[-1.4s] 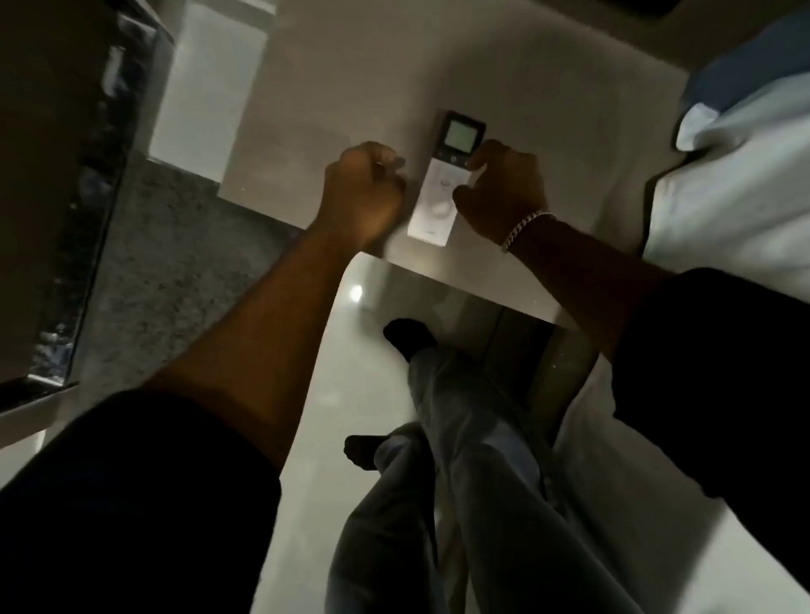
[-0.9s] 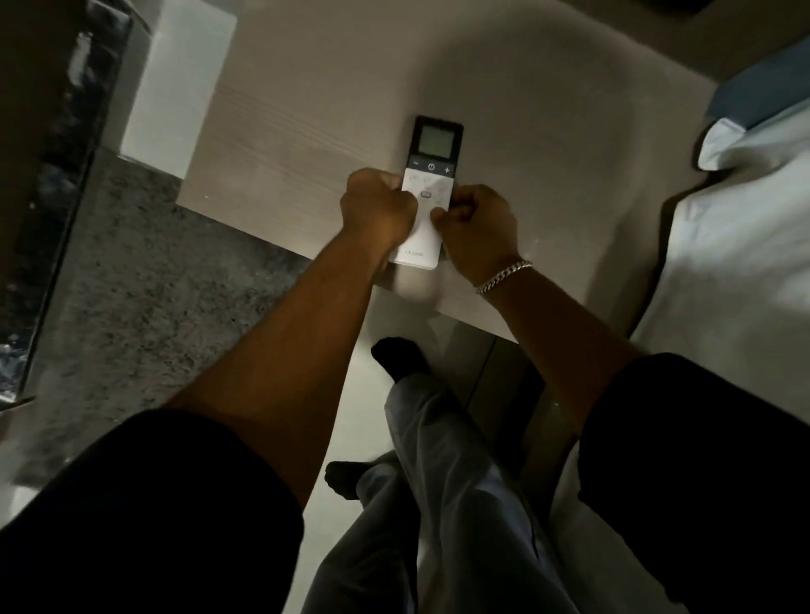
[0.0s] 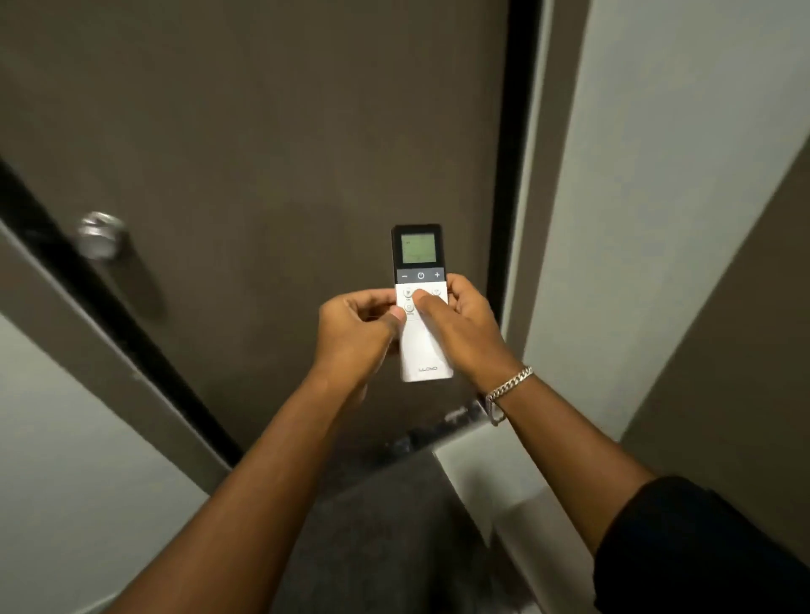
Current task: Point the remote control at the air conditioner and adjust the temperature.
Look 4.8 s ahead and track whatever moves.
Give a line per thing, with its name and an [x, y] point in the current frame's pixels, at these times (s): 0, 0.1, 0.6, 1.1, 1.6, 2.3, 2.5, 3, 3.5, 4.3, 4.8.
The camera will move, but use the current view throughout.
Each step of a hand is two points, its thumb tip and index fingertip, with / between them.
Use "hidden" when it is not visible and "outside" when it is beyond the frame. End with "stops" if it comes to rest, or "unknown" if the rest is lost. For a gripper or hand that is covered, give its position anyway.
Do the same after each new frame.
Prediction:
white and black AC remote control: [423, 303] [375, 250] hidden hidden hidden hidden hidden hidden hidden hidden hidden
left hand: [398, 310]/[406, 295] [341, 253]/[351, 234] unknown
right hand: [418, 293]/[421, 286] [361, 231]/[364, 223] unknown

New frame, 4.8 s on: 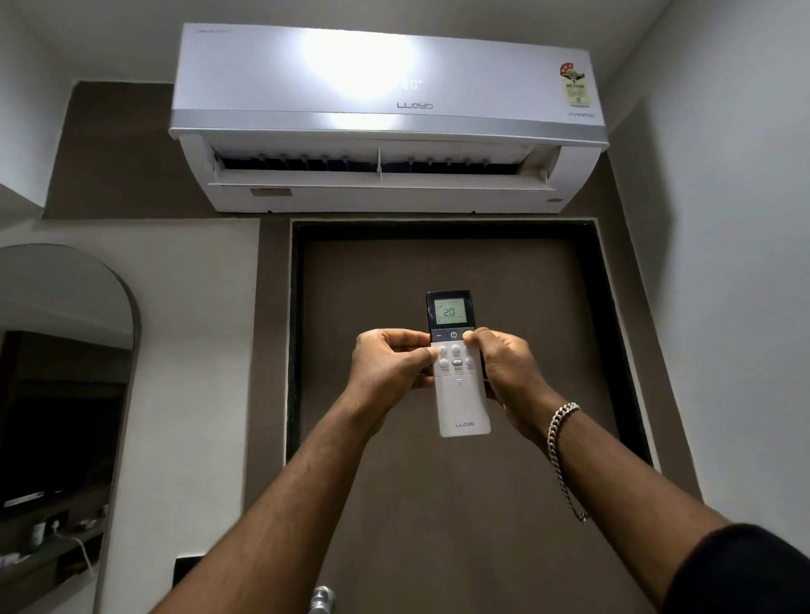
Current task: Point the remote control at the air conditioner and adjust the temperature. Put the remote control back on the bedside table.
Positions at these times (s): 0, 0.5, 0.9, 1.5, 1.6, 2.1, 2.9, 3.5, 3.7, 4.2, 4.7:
white and black AC remote control: [457, 363] [450, 358] [452, 363] [463, 383] [462, 381] [453, 377] [479, 420] outside outside hidden hidden
left hand: [439, 348]/[433, 344] [432, 344]/[424, 338] [433, 347]/[428, 344] [443, 368]/[438, 365] [442, 366]/[438, 364] [435, 362]/[431, 358] [461, 410]/[461, 407] outside outside unknown
right hand: [469, 329]/[457, 351] [464, 323]/[450, 342] [462, 328]/[447, 344] [472, 350]/[458, 366] [471, 350]/[455, 363] [464, 346]/[448, 360] [493, 399]/[487, 414] outside outside unknown

